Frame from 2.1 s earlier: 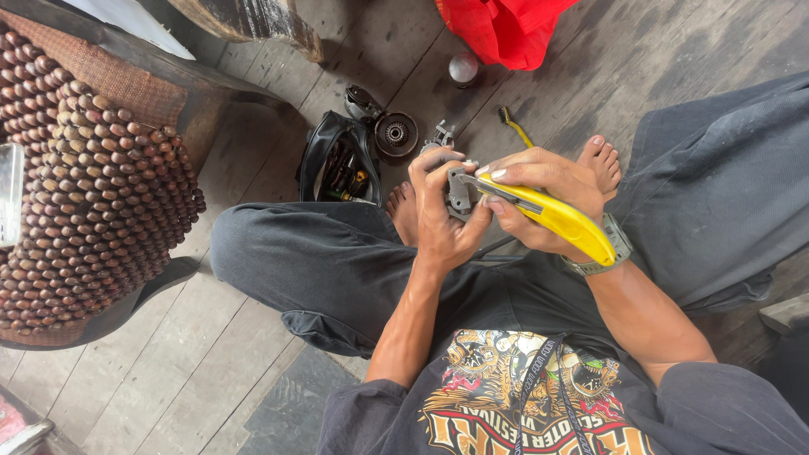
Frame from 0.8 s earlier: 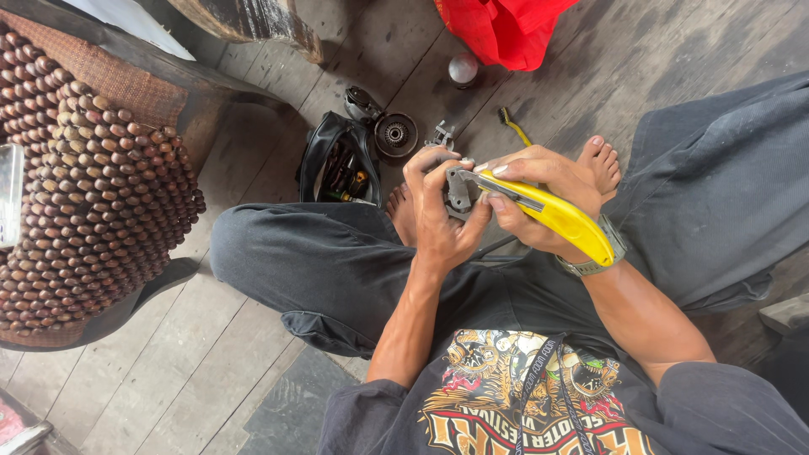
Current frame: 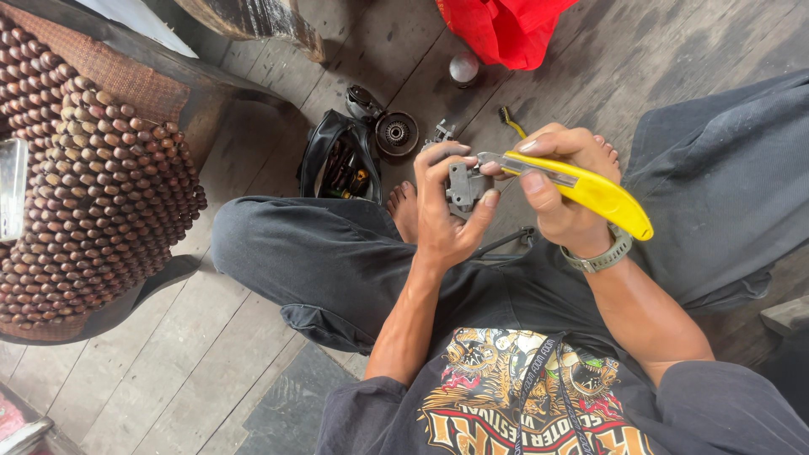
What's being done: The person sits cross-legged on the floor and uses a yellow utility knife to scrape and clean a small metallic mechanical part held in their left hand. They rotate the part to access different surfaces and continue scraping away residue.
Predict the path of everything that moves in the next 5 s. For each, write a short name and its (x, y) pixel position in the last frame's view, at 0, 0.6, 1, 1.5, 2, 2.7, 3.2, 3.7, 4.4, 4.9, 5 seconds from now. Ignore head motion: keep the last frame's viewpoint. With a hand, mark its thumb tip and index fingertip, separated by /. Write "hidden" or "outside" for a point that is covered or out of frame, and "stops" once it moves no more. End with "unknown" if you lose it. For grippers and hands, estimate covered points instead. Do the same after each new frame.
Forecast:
yellow utility knife: (575, 185) (567, 197) (550, 207) (551, 206) (557, 198) (562, 197) (550, 198) (558, 191) (569, 180) (559, 167) (566, 166)
gray metal mechanical housing: (466, 187) (460, 183) (460, 186) (463, 184) (463, 184) (459, 174) (456, 171) (457, 170) (462, 182) (467, 186) (467, 187)
left hand: (493, 190)/(469, 163) (418, 206)/(462, 143) (412, 205)/(463, 153) (419, 201)/(468, 153) (414, 202)/(465, 155) (437, 172)/(446, 145) (454, 174)/(443, 149) (454, 179)/(441, 149) (436, 175)/(450, 159) (442, 163)/(464, 160) (442, 163)/(465, 162)
right hand: (528, 170)/(529, 148) (509, 185)/(514, 160) (486, 189)/(495, 172) (483, 190)/(491, 175) (495, 182)/(503, 169) (502, 184)/(509, 169) (491, 184)/(499, 168) (497, 174)/(503, 166) (502, 174)/(504, 161) (499, 163)/(502, 150) (505, 158)/(512, 144)

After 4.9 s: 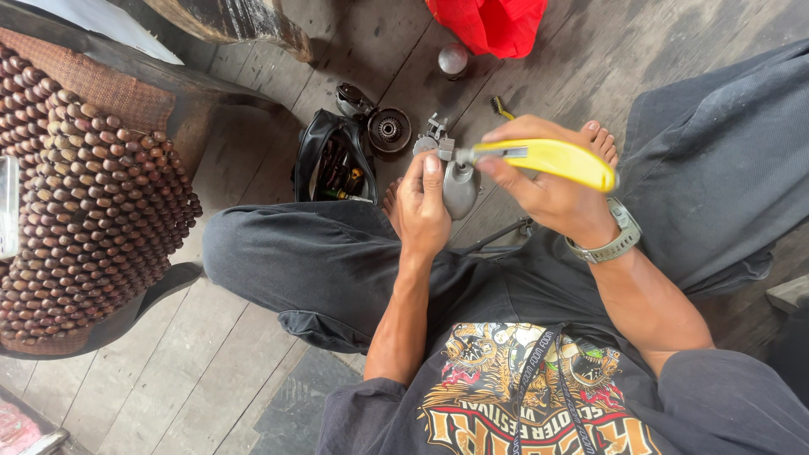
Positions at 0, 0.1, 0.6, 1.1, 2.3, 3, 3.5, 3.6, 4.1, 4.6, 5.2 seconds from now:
yellow utility knife: (547, 157) (554, 156) (535, 179) (540, 178) (533, 178) (552, 167) (544, 163) (547, 162) (540, 161) (575, 146) (521, 192)
gray metal mechanical housing: (456, 181) (456, 181) (457, 181) (456, 181) (452, 180) (452, 178) (445, 168) (446, 167) (446, 166) (446, 170) (423, 168)
left hand: (429, 158)/(452, 155) (429, 158)/(454, 156) (430, 158)/(452, 163) (428, 157)/(450, 164) (423, 157)/(443, 167) (426, 156)/(438, 153) (433, 162)/(427, 150) (437, 162)/(429, 148) (441, 165)/(425, 147) (424, 157)/(426, 139) (385, 149)/(430, 139)
right hand: (486, 155)/(489, 143) (492, 150)/(499, 136) (473, 171)/(481, 160) (475, 170)/(482, 159) (476, 170)/(481, 155) (498, 155)/(507, 143) (482, 162)/(496, 148) (484, 159)/(497, 147) (482, 157)/(499, 150) (511, 133)/(526, 126) (461, 192)/(468, 173)

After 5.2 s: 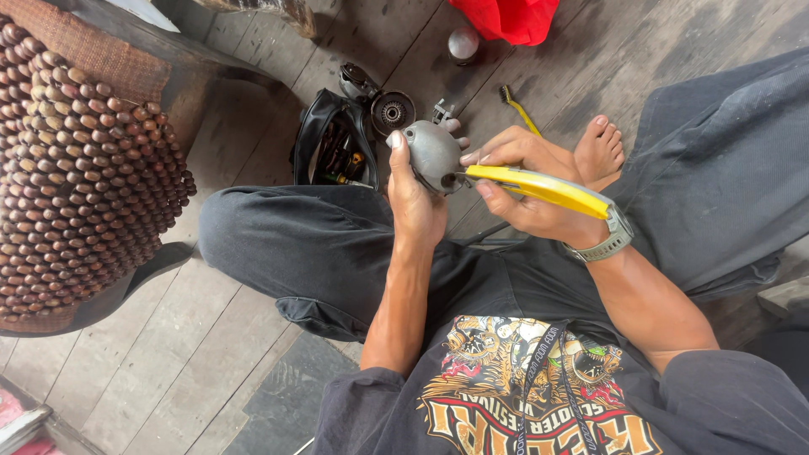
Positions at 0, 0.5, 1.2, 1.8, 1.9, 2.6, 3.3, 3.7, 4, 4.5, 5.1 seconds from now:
yellow utility knife: (538, 186) (516, 195) (538, 178) (548, 172) (537, 180) (528, 190) (535, 184) (532, 182) (541, 172) (565, 154) (571, 140)
left hand: (395, 134)/(442, 125) (395, 137)/(448, 131) (405, 138)/(444, 129) (410, 141)/(439, 129) (415, 142)/(440, 129) (411, 137)/(417, 131) (414, 134)/(424, 132) (417, 127)/(428, 130) (417, 121)/(431, 130) (428, 128)/(446, 134) (420, 129)/(455, 139)
right hand: (476, 183)/(483, 163) (467, 188)/(468, 167) (480, 179)/(479, 164) (487, 185)/(482, 170) (483, 187)/(477, 173) (473, 193)/(469, 177) (479, 185)/(477, 167) (477, 183)/(475, 168) (485, 175)/(483, 161) (500, 159)/(499, 145) (504, 155)/(499, 147)

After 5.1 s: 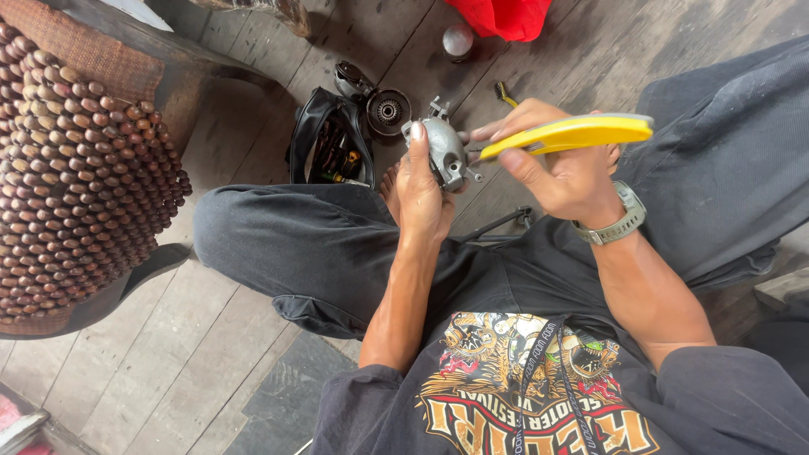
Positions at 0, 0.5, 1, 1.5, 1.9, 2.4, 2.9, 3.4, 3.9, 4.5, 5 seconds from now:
yellow utility knife: (566, 134) (526, 162) (513, 168) (512, 165) (551, 148) (562, 136) (515, 159) (519, 162) (531, 163) (530, 171) (570, 148)
left hand: (416, 125)/(451, 136) (418, 117)/(423, 136) (416, 123)/(420, 146) (411, 128)/(420, 144) (410, 127)/(454, 142) (404, 127)/(457, 138) (406, 123)/(421, 138) (405, 132)/(422, 143) (410, 137)/(454, 137) (416, 132)/(442, 145) (433, 130)/(452, 138)
right hand: (499, 149)/(495, 142) (470, 165)/(471, 150) (465, 165)/(463, 152) (461, 169)/(459, 154) (488, 154)/(486, 144) (496, 145)/(495, 131) (462, 161)/(465, 145) (462, 167)/(466, 152) (471, 167)/(474, 150) (472, 184)/(467, 169) (496, 164)/(499, 151)

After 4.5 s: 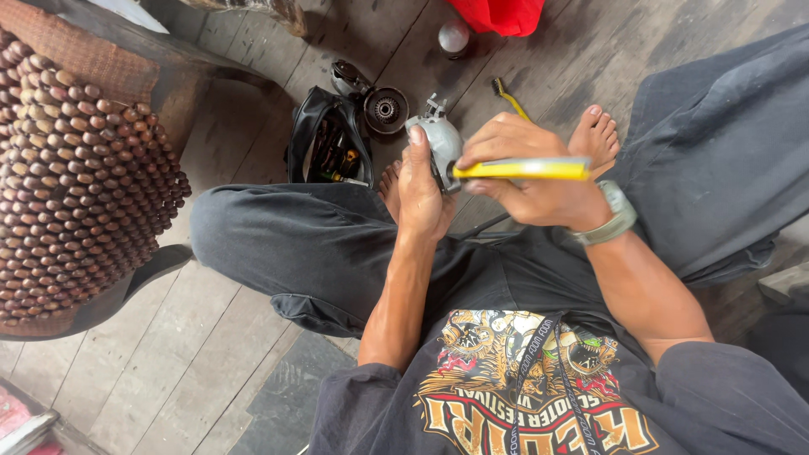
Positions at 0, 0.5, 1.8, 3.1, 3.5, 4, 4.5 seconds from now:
yellow utility knife: (522, 168) (561, 143) (513, 154) (522, 155) (518, 161) (532, 145) (532, 144)
left hand: (409, 131)/(435, 143) (426, 128)/(446, 136) (424, 130)/(403, 130) (424, 132)/(412, 135) (424, 131)/(401, 135) (425, 128)/(404, 131) (420, 123)/(411, 123)
right hand: (464, 182)/(459, 167) (487, 162)/(490, 148) (462, 164)/(468, 147) (469, 161)/(468, 152) (468, 161)/(465, 152) (473, 155)/(474, 144) (472, 159)/(477, 149)

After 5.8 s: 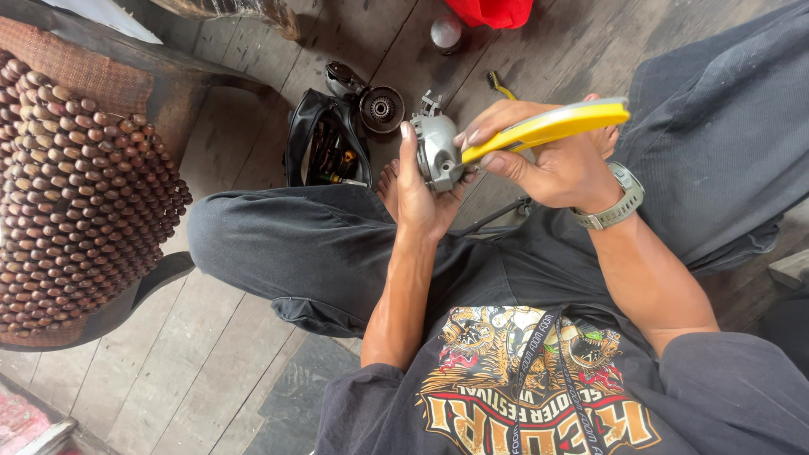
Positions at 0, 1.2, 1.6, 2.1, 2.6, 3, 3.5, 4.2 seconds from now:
yellow utility knife: (545, 126) (546, 129) (545, 134) (515, 156) (516, 149) (567, 112) (558, 103) (584, 112)
left hand: (396, 125)/(452, 132) (406, 124)/(450, 135) (420, 134)/(418, 123) (421, 128)/(404, 131) (424, 129)/(408, 132) (418, 135)/(414, 130) (420, 157)/(399, 125) (414, 186)/(400, 128)
right hand: (479, 155)/(470, 144) (479, 147)/(475, 135) (477, 149)/(475, 139) (457, 169)/(452, 150) (455, 166)/(454, 148) (503, 118)/(505, 96) (495, 132)/(489, 120) (521, 135)/(507, 122)

